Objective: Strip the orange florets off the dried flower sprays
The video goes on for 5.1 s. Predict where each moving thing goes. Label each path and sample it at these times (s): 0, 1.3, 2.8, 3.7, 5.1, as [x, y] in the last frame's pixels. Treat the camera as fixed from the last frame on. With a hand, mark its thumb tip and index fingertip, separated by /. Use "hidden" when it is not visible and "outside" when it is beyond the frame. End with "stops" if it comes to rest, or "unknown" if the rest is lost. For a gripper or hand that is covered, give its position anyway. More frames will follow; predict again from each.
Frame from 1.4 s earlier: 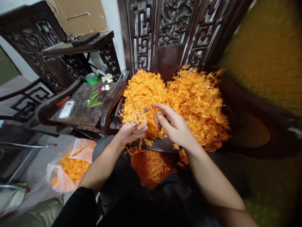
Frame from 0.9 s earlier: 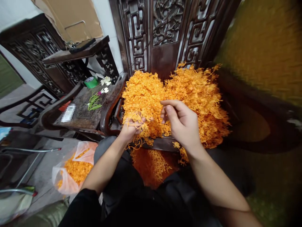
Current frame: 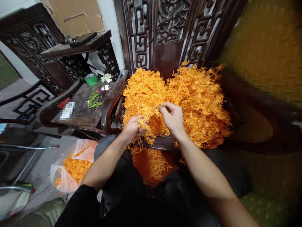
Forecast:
orange dried flower spray: [144, 127] [150, 125] [149, 131] [149, 131] [156, 131]
left hand: [147, 118]/[144, 123] [150, 120]/[143, 125] [151, 127]/[142, 131] [149, 125]/[140, 129] [156, 125]/[145, 128]
right hand: [165, 105]/[164, 110] [171, 109]/[171, 107] [202, 87]/[203, 93] unknown

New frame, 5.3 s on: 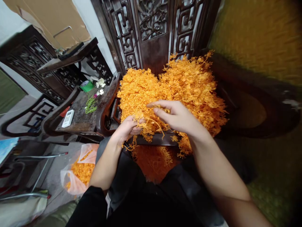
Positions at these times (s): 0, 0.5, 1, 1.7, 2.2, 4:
orange dried flower spray: [145, 127] [146, 123] [134, 130] [136, 128] [134, 128] hidden
left hand: [145, 122]/[138, 126] [146, 115]/[141, 121] [135, 107]/[133, 116] [138, 110]/[136, 114] [137, 111]/[134, 113] [149, 121]/[150, 127]
right hand: [152, 109]/[148, 109] [157, 97]/[158, 100] [155, 103]/[152, 95] [137, 114]/[139, 113] [155, 105]/[157, 105] unknown

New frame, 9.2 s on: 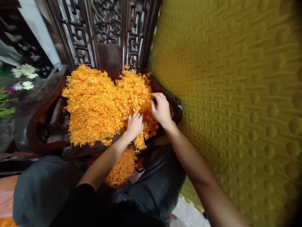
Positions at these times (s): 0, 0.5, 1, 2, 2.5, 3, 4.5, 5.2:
orange dried flower spray: hidden hidden hidden hidden [147, 77] [143, 80] hidden [96, 139]
left hand: [143, 120]/[144, 113] [146, 103]/[138, 90] [146, 108]/[140, 95] [140, 105]/[137, 99] [142, 109]/[137, 102] [138, 104]/[138, 101] unknown
right hand: [151, 100]/[149, 95] [145, 84]/[144, 83] unknown

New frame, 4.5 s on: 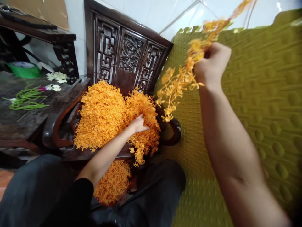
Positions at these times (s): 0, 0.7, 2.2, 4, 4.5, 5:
orange dried flower spray: hidden [111, 141] [110, 139] [101, 150] [93, 150] [98, 151]

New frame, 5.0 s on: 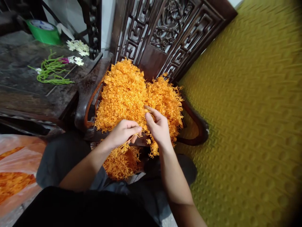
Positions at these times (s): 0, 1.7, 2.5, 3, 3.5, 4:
orange dried flower spray: [128, 143] [115, 139] [132, 140] [129, 136] [127, 139] [127, 133]
left hand: [143, 128]/[139, 136] [130, 117]/[130, 125] [139, 121]/[138, 114] [140, 121]/[130, 127] [138, 123]/[135, 128] [132, 116]/[127, 125]

